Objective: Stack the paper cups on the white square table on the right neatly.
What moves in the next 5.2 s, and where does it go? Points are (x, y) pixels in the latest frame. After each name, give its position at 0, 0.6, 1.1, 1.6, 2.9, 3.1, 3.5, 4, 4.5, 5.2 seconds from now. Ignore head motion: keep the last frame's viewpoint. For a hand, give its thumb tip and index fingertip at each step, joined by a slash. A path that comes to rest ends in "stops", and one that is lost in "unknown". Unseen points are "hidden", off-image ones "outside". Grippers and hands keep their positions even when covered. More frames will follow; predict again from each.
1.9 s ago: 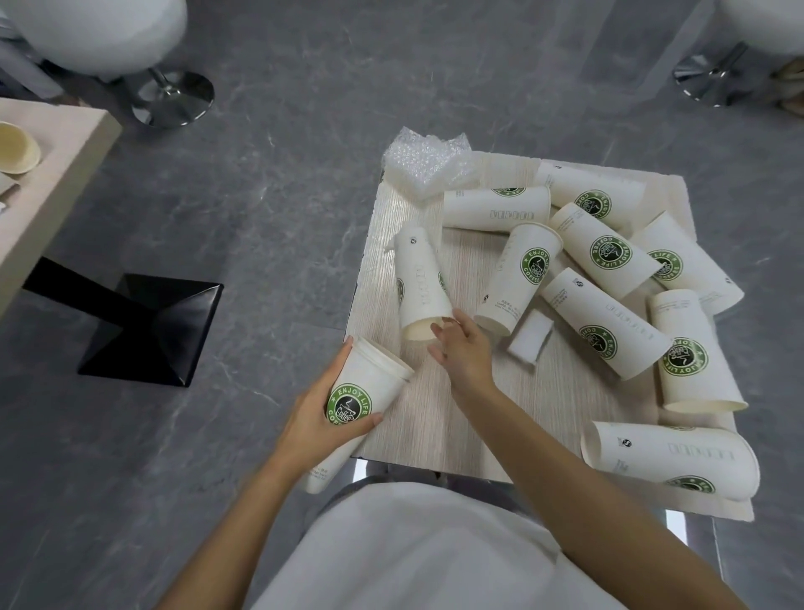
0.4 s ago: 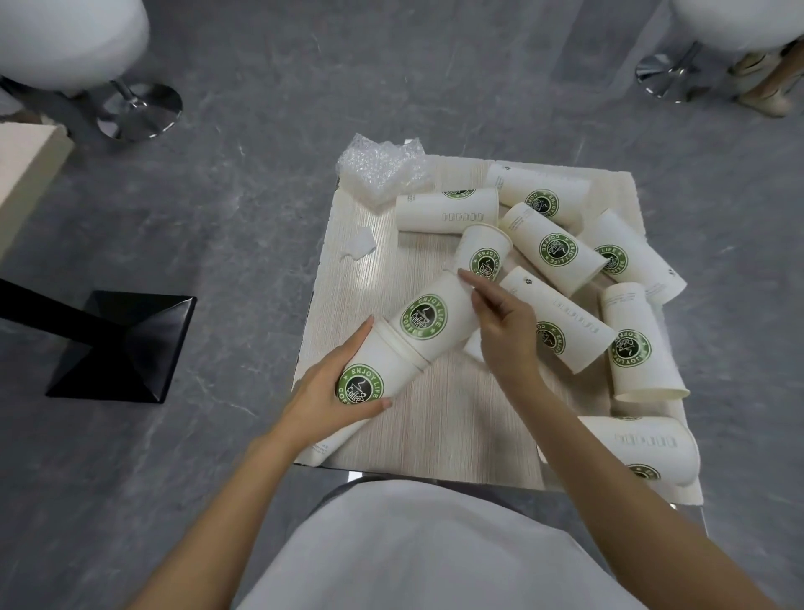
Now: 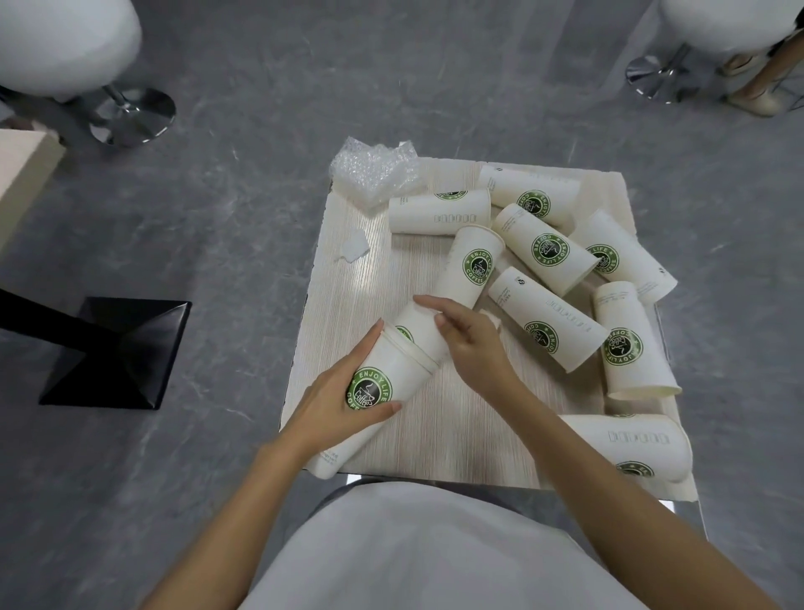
stack of white paper cups: (368, 396) (388, 375) (378, 350) (364, 344) (370, 367) (373, 368) (378, 370) (382, 365) (387, 340) (380, 315)
white paper cup with green logo: (467, 273) (467, 273) (467, 273) (461, 278) (441, 288) (430, 303) (426, 308) hidden hidden hidden
left hand: (405, 405)/(381, 318) (422, 381)/(394, 298) (402, 355)/(372, 282) (388, 347)/(356, 282) (397, 382)/(380, 301) (402, 378)/(380, 299) (408, 380)/(384, 300) (412, 370)/(386, 295) (412, 347)/(387, 277) (404, 319)/(380, 254)
right hand: (435, 318)/(414, 300) (438, 307)/(427, 283) (497, 237)/(483, 229) (478, 234)/(466, 235) (463, 253)/(451, 237) (446, 274)/(434, 256) (435, 287)/(423, 271) (418, 299)/(404, 281) (456, 253)/(441, 247) (482, 224)/(472, 209)

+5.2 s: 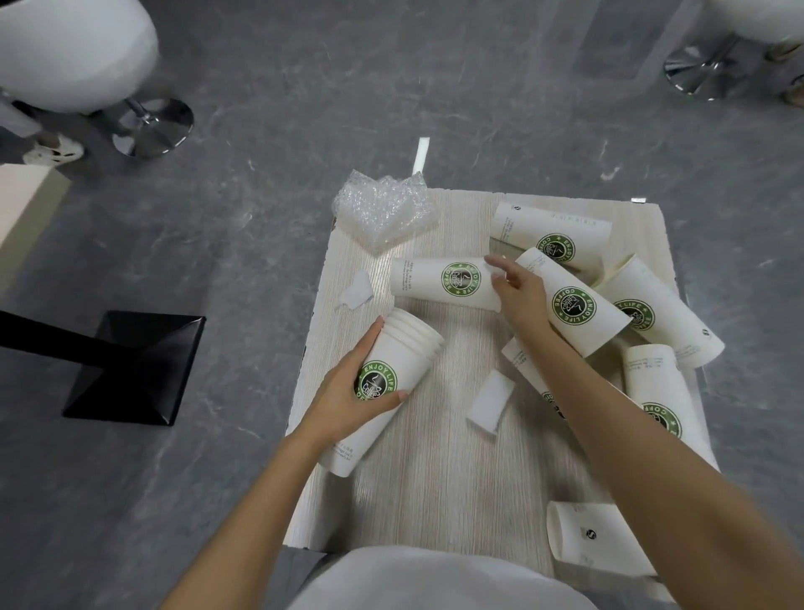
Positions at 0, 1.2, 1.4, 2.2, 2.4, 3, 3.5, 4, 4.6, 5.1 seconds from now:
stack of white paper cups: (377, 389) (386, 400) (388, 400) (430, 405) (432, 406) (446, 403) (433, 401) (417, 398) (427, 408) (433, 412)
white paper cup with green logo: (448, 280) (446, 335) (436, 333) hidden hidden hidden hidden hidden hidden hidden
white paper cup with green logo: (572, 302) (572, 302) (572, 302) (572, 302) (572, 302) (572, 302) (565, 302) (550, 305) (511, 347) (493, 343)
left hand: (404, 393)/(378, 318) (417, 412)/(398, 327) (421, 412)/(400, 326) (459, 421)/(440, 330) (459, 423)/(441, 333) (467, 418)/(454, 334) (455, 414)/(442, 332) (438, 414)/(431, 332) (452, 429)/(448, 340) (455, 432)/(451, 343)
right hand: (496, 276)/(485, 258) (465, 301)/(446, 287) (445, 329)/(424, 316) (505, 323)/(490, 306) (567, 322)/(551, 307) (622, 328)/(620, 306) (600, 322)/(604, 299) (619, 300)/(602, 279) (536, 314)/(521, 295) (506, 337)/(491, 317)

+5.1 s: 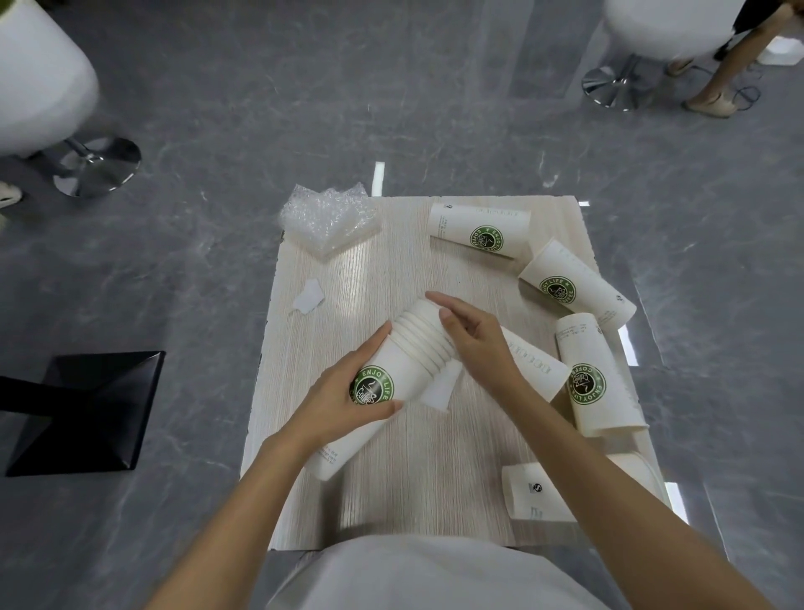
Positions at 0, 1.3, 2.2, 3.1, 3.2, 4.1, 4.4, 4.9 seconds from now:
stack of white paper cups: (379, 389) (410, 416) (379, 414) (400, 419) (403, 421) (457, 421) (460, 423) (446, 422)
white paper cup with green logo: (525, 365) (514, 365) (503, 350) (463, 363) (464, 362) hidden hidden hidden
left hand: (402, 406)/(389, 323) (428, 436)/(422, 353) (397, 435)/(400, 352) (422, 446)/(420, 358) (426, 447)/(423, 357) (473, 449)/(483, 363) (479, 453)/(486, 365) (463, 447)/(472, 362)
right hand: (439, 313)/(425, 297) (550, 380)/(559, 355) (565, 326)/(548, 302) (470, 353)/(457, 333) (472, 351)/(457, 332) (627, 422)/(615, 402) (620, 424)/(626, 409) (591, 413)/(604, 394)

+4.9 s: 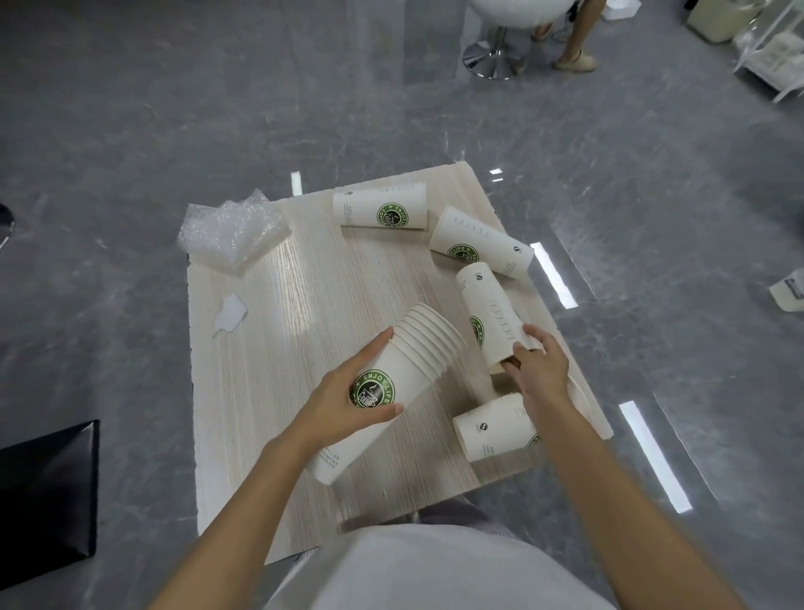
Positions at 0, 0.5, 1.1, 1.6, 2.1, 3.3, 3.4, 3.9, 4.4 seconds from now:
stack of white paper cups: (382, 390) (361, 389) (358, 397) (368, 392) (385, 399) (411, 408) (408, 408) (367, 419) (373, 430)
white paper cup with green logo: (495, 317) (470, 303) (425, 323) (412, 319) hidden hidden hidden hidden hidden
white paper cup with green logo: (505, 426) (505, 426) (505, 426) (505, 426) (505, 426) (530, 421) (525, 413) (527, 352) (472, 348)
left hand: (403, 408)/(393, 328) (383, 410)/(370, 328) (382, 421)/(374, 336) (386, 411)/(375, 330) (431, 412)/(416, 322) (447, 418)/(441, 335) (443, 419)/(437, 336) (400, 432)/(400, 346) (411, 444)/(412, 353)
right hand: (514, 347)/(522, 328) (537, 308)/(531, 281) (456, 301)/(437, 282) (427, 314)/(413, 297) (447, 327)/(437, 305) (562, 376)/(549, 361) (565, 375)/(551, 358) (580, 330)/(566, 310) (501, 326)/(484, 302)

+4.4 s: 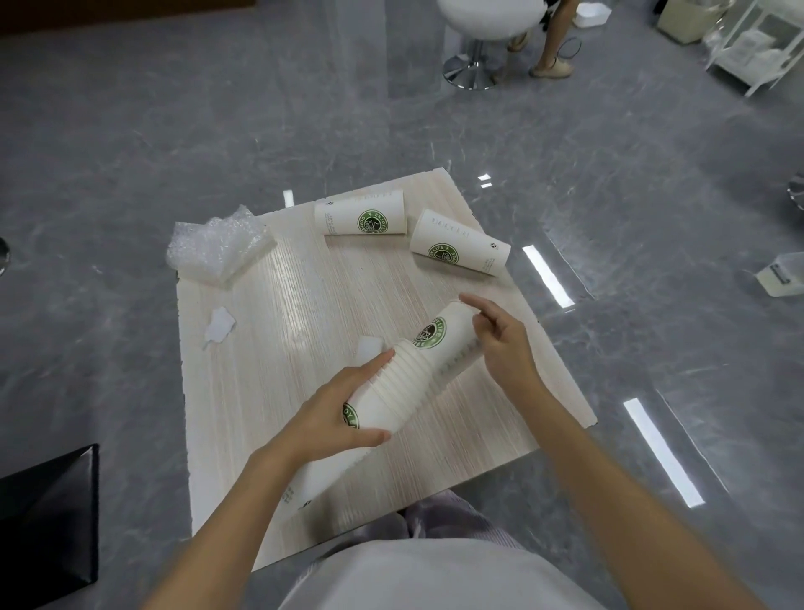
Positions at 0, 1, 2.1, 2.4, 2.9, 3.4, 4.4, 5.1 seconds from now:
stack of white paper cups: (356, 425) (373, 393) (359, 330) (350, 328) (341, 340) (311, 372) (305, 414) (310, 401)
white paper cup with green logo: (443, 338) (418, 317) hidden hidden hidden hidden hidden hidden
white paper cup with green logo: (460, 243) (460, 243) (462, 241) (464, 243) (461, 262) (410, 260) (358, 305) (347, 304)
left hand: (393, 436)/(391, 350) (410, 397)/(394, 317) (390, 325)/(365, 266) (381, 323)/(355, 266) (372, 335)/(346, 274) (342, 369)/(319, 298) (336, 413)/(301, 327) (345, 401)/(312, 318)
right hand: (476, 319)/(458, 297) (422, 319)/(412, 301) (416, 233)/(413, 207) (420, 245)/(416, 213) (414, 263)/(416, 222) (384, 251)/(402, 207) (354, 288)/(371, 273) (363, 308)/(354, 283)

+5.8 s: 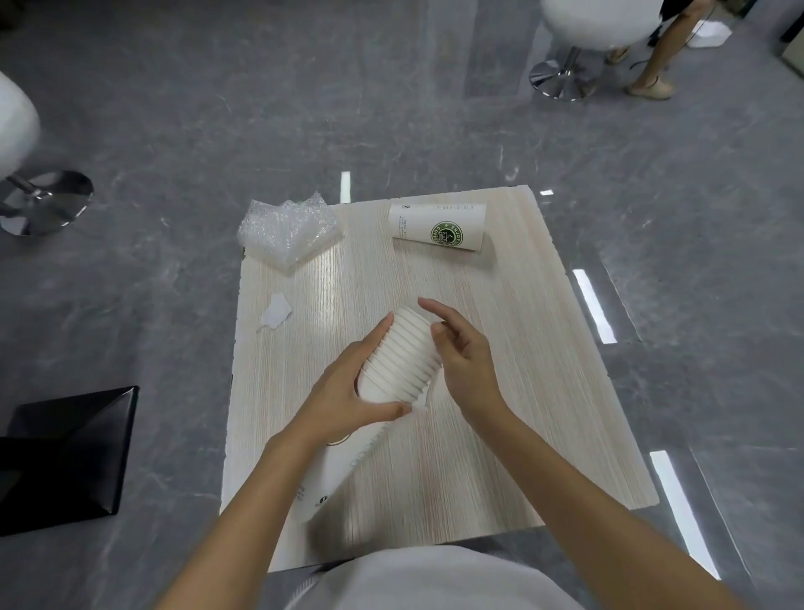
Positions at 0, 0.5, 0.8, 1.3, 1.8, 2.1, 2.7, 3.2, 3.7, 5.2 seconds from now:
stack of white paper cups: (367, 410) (371, 375) (369, 348) (361, 340) (348, 352) (345, 368) (348, 391) (340, 406) (336, 363) (350, 214)
white paper cup with green logo: (437, 225) (437, 225) (437, 225) (436, 225) (443, 238) (437, 259) (408, 299) (394, 308) hidden hidden
left hand: (412, 408)/(392, 315) (412, 364)/(389, 287) (408, 336)/(386, 267) (395, 329)/(374, 263) (383, 341)/(364, 271) (380, 361)/(367, 285) (391, 388)/(372, 304) (388, 396)/(365, 310) (367, 354)/(320, 269) (363, 245)/(321, 185)
right hand: (433, 326)/(418, 305) (466, 259)/(459, 242) (482, 234)/(477, 219) (471, 236)/(469, 213) (495, 218)/(482, 203) (485, 224)/(469, 214) (419, 289)/(403, 274) (397, 311)/(384, 293) (371, 325)/(401, 264) (356, 237)/(388, 170)

